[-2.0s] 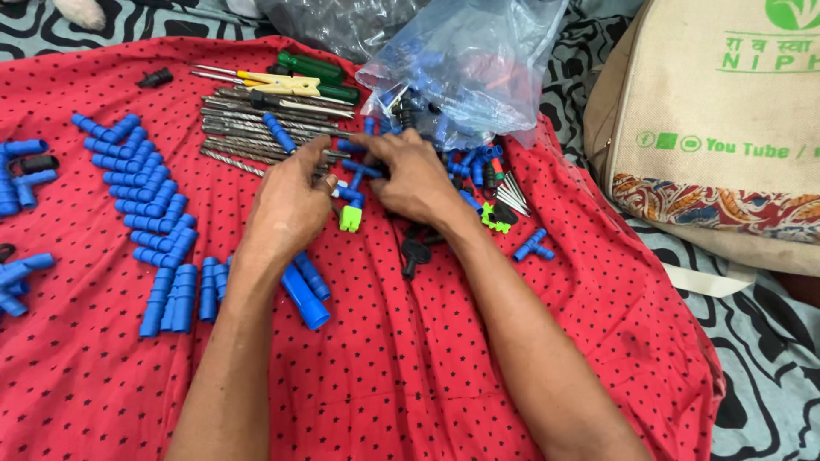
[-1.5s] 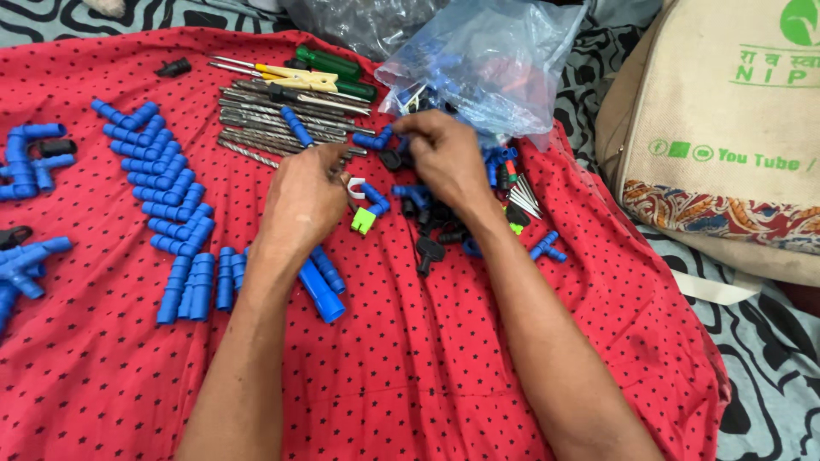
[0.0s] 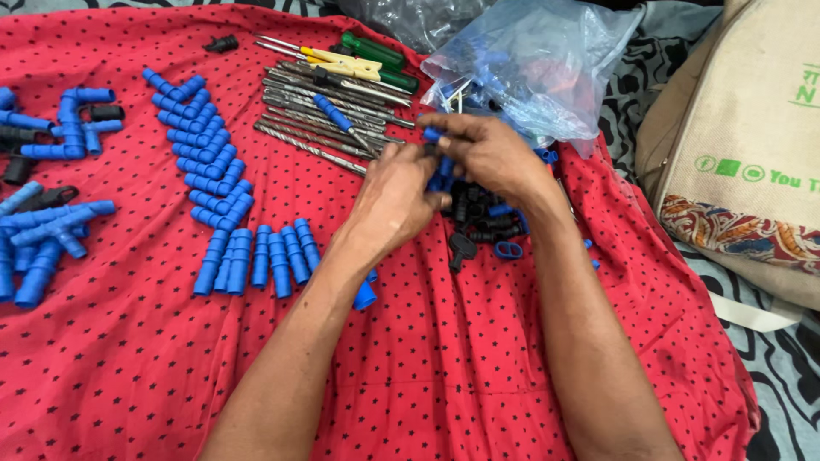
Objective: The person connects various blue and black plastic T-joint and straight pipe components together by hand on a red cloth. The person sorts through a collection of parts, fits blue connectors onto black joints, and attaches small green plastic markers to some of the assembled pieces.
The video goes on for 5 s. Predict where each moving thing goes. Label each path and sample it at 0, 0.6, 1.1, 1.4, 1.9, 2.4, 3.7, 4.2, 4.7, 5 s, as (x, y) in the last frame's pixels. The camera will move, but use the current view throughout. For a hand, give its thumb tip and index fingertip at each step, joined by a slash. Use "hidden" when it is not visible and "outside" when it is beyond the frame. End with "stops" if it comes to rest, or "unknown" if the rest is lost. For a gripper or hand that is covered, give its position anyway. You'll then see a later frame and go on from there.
blue elbow connector: (436, 138) (372, 132) (286, 183) (261, 179) (264, 188) (264, 188) (150, 235) (144, 225) stops
pile of large blue and black fittings: (45, 192) (45, 192) (45, 192) (45, 192) (45, 192) (45, 192) (45, 192) outside outside outside
left hand: (442, 202)/(438, 170) (375, 151)/(377, 124) (207, 189)/(179, 179) (220, 193)/(192, 197) (251, 166)/(267, 144) (246, 146)/(259, 131) (123, 136)/(126, 137) (139, 115)/(132, 106) (154, 138)/(142, 104) (23, 121)/outside
right hand: (436, 142)/(420, 123) (389, 144)/(382, 121) (306, 193)/(289, 168) (294, 192)/(285, 177) (365, 135)/(352, 124) (370, 150)/(358, 142) (162, 261)/(135, 211) (333, 179)/(327, 163) (342, 178)/(332, 166) (341, 183)/(327, 172)

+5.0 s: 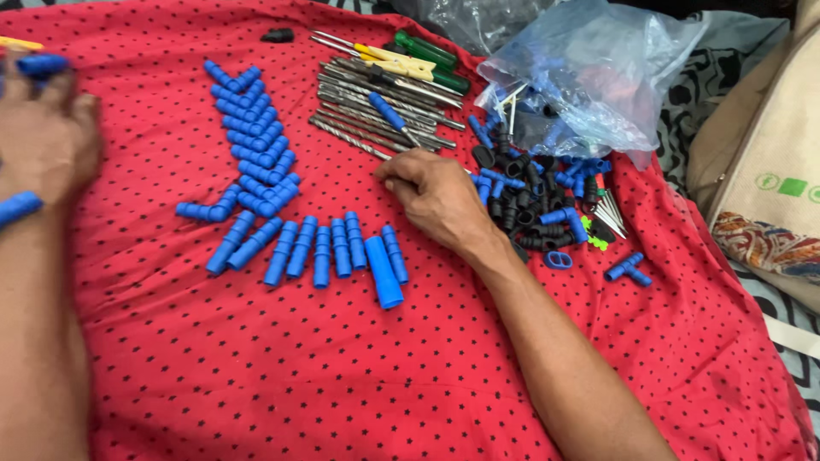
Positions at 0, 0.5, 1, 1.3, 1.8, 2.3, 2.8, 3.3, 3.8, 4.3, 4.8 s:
blue elbow connector: hidden hidden hidden hidden hidden (615, 180) (537, 170) (524, 168) (489, 157) (490, 141) (375, 125)
blue elbow connector: hidden hidden hidden hidden hidden hidden hidden hidden (489, 194) (483, 184) (380, 152)
pile of large blue and black fittings: (19, 141) outside outside hidden hidden hidden hidden hidden hidden hidden hidden
left hand: (112, 119)/(92, 87) (83, 134)/(66, 109) (141, 246)/(131, 197) (240, 225)/(235, 185) (432, 198)/(432, 163) (481, 198)/(506, 174) (516, 167)/(519, 155) (502, 159)/(507, 148) (482, 160)/(473, 145) (489, 157)/(487, 138) (375, 121)/(377, 103)
right hand: (395, 186)/(382, 174) (386, 198)/(370, 187) (382, 190)/(366, 181) (374, 193)/(362, 182) (585, 202)/(579, 198) (596, 199)/(580, 177) (522, 186)/(517, 164) (529, 155)/(517, 152) (483, 204)/(483, 183) (484, 162)/(478, 151) (429, 186)/(437, 128)

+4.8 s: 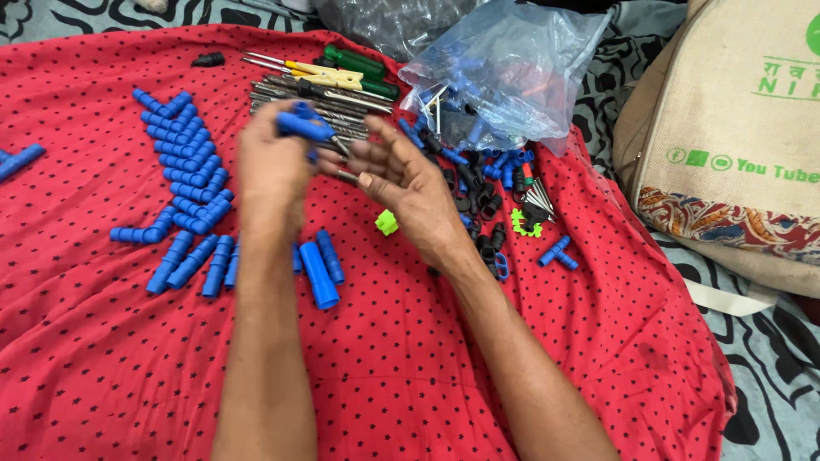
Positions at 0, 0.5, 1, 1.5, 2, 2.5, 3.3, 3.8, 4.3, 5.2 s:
blue elbow connector: (302, 124) (102, 138) (102, 152) stops
blue elbow connector: (311, 151) (229, 152) (147, 154) stops
green plastic clip: (387, 223) (387, 223) (387, 223) (392, 224) (407, 217) (454, 262) (462, 301) stops
pile of small black and blue fittings: (474, 199) (474, 199) (474, 199) (474, 199) (474, 199) (474, 199) (472, 219) (464, 227) (461, 216) (470, 209)
left hand: (311, 122)/(311, 104) (119, 134)/(111, 126) (384, 140)/(385, 126) (387, 191)/(391, 195) (415, 181)/(424, 192) (441, 229)/(445, 219) (455, 232)/(453, 208) (458, 241)/(453, 227) (412, 169)/(411, 148) (413, 183)/(422, 154)
right hand: (366, 181)/(371, 125) (349, 191)/(338, 166) (382, 198)/(373, 190) (400, 238)/(389, 212) (411, 208)/(409, 199) (489, 210)/(486, 202) (462, 160)/(463, 150) (456, 179)/(447, 163) (487, 143)/(485, 107) (529, 118)/(522, 118)

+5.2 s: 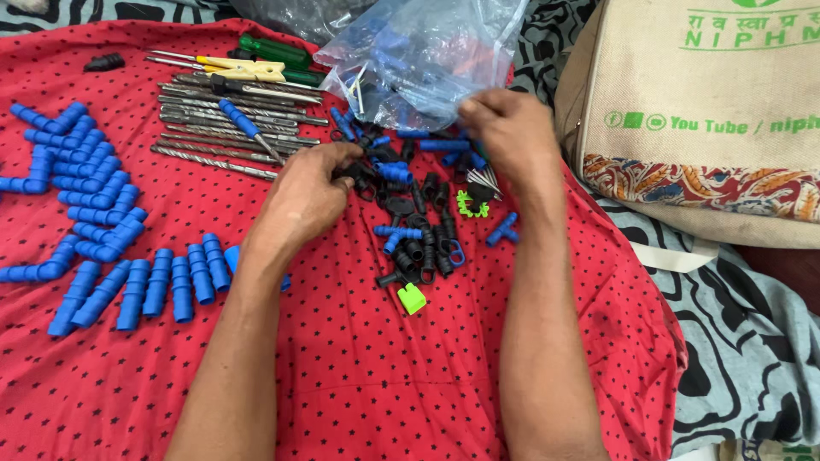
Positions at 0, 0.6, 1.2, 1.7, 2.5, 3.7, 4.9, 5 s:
blue elbow connector: hidden hidden hidden (437, 146) (323, 140) (310, 135) (294, 163) (270, 167)
blue elbow connector: hidden hidden hidden hidden hidden (408, 143) (309, 146) (280, 135)
pile of small black and blue fittings: (413, 205) (419, 204) (417, 206) (404, 219) stops
left hand: (349, 183)/(357, 152) (393, 202)/(394, 127) (381, 193)/(405, 157) (347, 196)/(356, 174) (325, 138)/(329, 137) (325, 131)/(316, 127) (288, 130)/(294, 118) (259, 118)/(262, 110)
right hand: (460, 104)/(455, 105) (419, 121)/(438, 93) (448, 162)/(449, 166) (440, 158)/(434, 141) (374, 171)/(391, 149) (401, 154)/(399, 141) (296, 164)/(288, 122) (268, 154)/(259, 116)

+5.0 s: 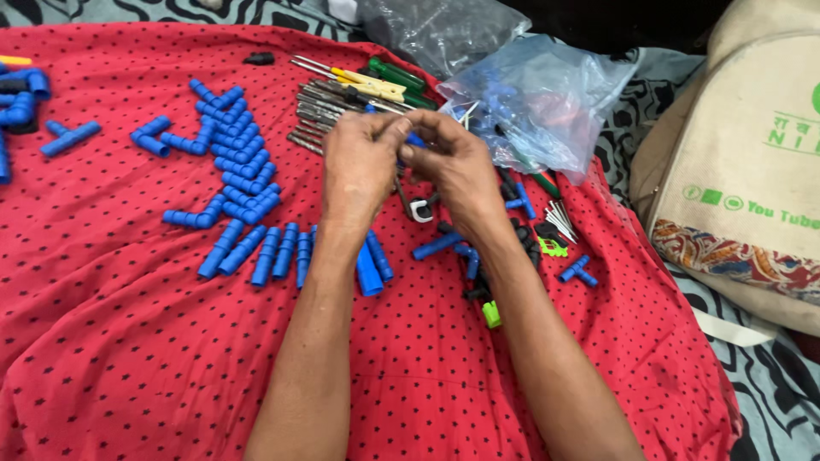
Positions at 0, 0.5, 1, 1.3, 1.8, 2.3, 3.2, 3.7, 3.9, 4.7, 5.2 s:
blue elbow connector: (394, 164) (283, 163) (162, 163) stops
blue elbow connector: (413, 138) (313, 157) (210, 176) stops
blue elbow connector: hidden hidden hidden hidden (454, 146) (454, 146) (449, 138) (451, 152) (448, 160) (445, 145) (341, 123)
left hand: (407, 121)/(406, 116) (211, 89)/(150, 56) (346, 98)/(323, 68) (469, 159)/(473, 134) (439, 164)/(441, 137) (450, 178)/(447, 158) (455, 145)/(462, 143) (462, 127)/(457, 151) (455, 118)/(449, 155) (448, 159)/(457, 126) (334, 126)/(334, 100)
right hand: (404, 153)/(402, 120) (204, 94)/(188, 81) (339, 110)/(325, 93) (470, 152)/(465, 143) (485, 158)/(479, 143) (495, 167)/(490, 154) (517, 179)/(515, 178) (525, 151)/(514, 149) (518, 163)/(513, 167) (460, 143)/(457, 129) (355, 142)/(367, 135)

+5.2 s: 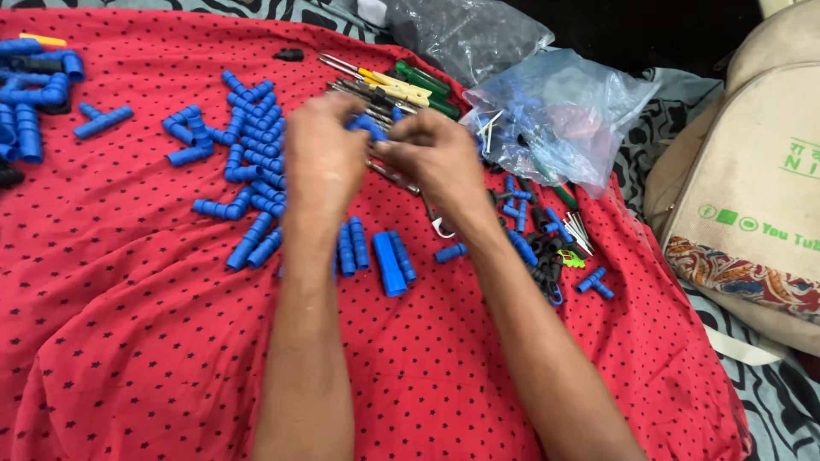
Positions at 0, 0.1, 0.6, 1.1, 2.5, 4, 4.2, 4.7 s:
blue elbow connector: (368, 127) (326, 127) (238, 110) (231, 156) stops
bunch of blue straight connectors: (327, 251) (327, 251) (327, 251) (327, 251) (339, 296) (318, 319) (305, 320) (312, 319)
left hand: (360, 129)/(362, 104) (319, 123)/(318, 98) (242, 105)/(227, 93) (183, 89)/(195, 89) (323, 203)/(318, 233) (320, 198)/(309, 234) (317, 197)/(305, 229) (323, 205)/(308, 232)
right hand: (381, 146)/(392, 140) (340, 146)/(350, 140) (316, 159)/(312, 155) (325, 210)/(313, 204) (325, 268)/(322, 260) (343, 373)/(325, 264) (308, 377)/(293, 265) (339, 320)/(330, 279)

